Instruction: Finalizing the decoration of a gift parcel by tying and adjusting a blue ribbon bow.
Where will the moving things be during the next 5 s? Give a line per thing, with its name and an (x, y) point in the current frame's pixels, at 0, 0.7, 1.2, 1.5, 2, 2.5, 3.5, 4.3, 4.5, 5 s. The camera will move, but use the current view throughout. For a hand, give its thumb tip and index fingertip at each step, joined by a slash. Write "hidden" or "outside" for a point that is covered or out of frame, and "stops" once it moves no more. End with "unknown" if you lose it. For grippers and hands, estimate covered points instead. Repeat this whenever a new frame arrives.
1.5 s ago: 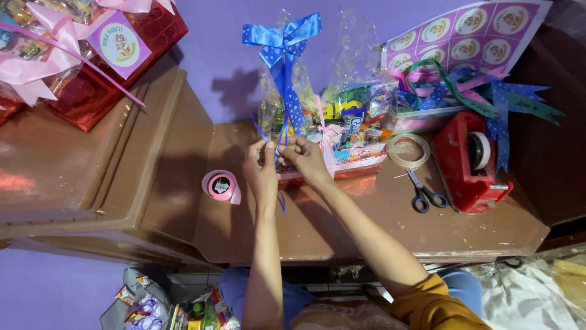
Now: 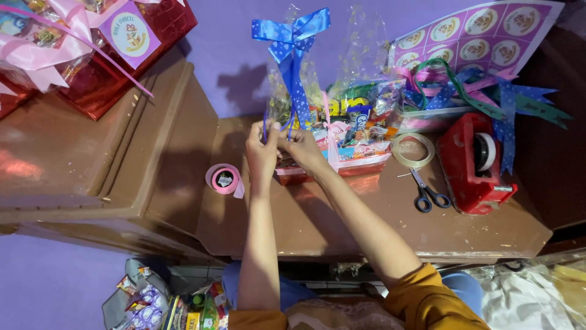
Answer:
left hand: (277, 126)/(274, 125) (275, 131)/(274, 129) (278, 129)/(275, 129) (276, 126)/(275, 125) (266, 132)/(263, 131) (289, 158)/(285, 124) (297, 145)/(295, 141) (282, 143)/(280, 143) (266, 132)/(253, 126) (271, 123)/(271, 119)
right hand: (271, 141)/(273, 141) (270, 151)/(275, 155) (290, 102)/(300, 100) (293, 93)/(301, 93) (290, 123)/(293, 122) (295, 131)/(292, 132) (303, 110)/(307, 109) (283, 131)/(282, 131) (282, 129)/(278, 130) (274, 135)/(275, 138)

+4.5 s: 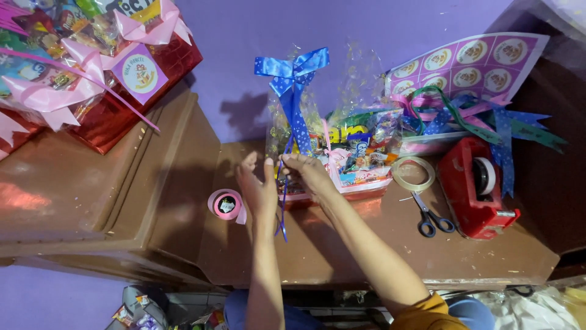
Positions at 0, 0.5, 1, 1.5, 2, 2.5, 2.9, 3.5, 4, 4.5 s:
left hand: (268, 162)/(256, 156) (273, 153)/(273, 149) (270, 157)/(270, 150) (280, 156)/(265, 143) (294, 150)/(291, 143) (280, 148)/(282, 143) (280, 147)/(280, 145) (272, 155)/(265, 153) (270, 155)/(270, 151) (272, 155)/(272, 152)
right hand: (284, 158)/(280, 159) (276, 164)/(277, 167) (289, 157)/(286, 162) (285, 160)/(290, 153) (289, 168)/(288, 161) (296, 143)/(291, 132) (287, 141)/(285, 137) (290, 140)/(289, 132) (295, 146)/(294, 143) (289, 139)/(294, 140)

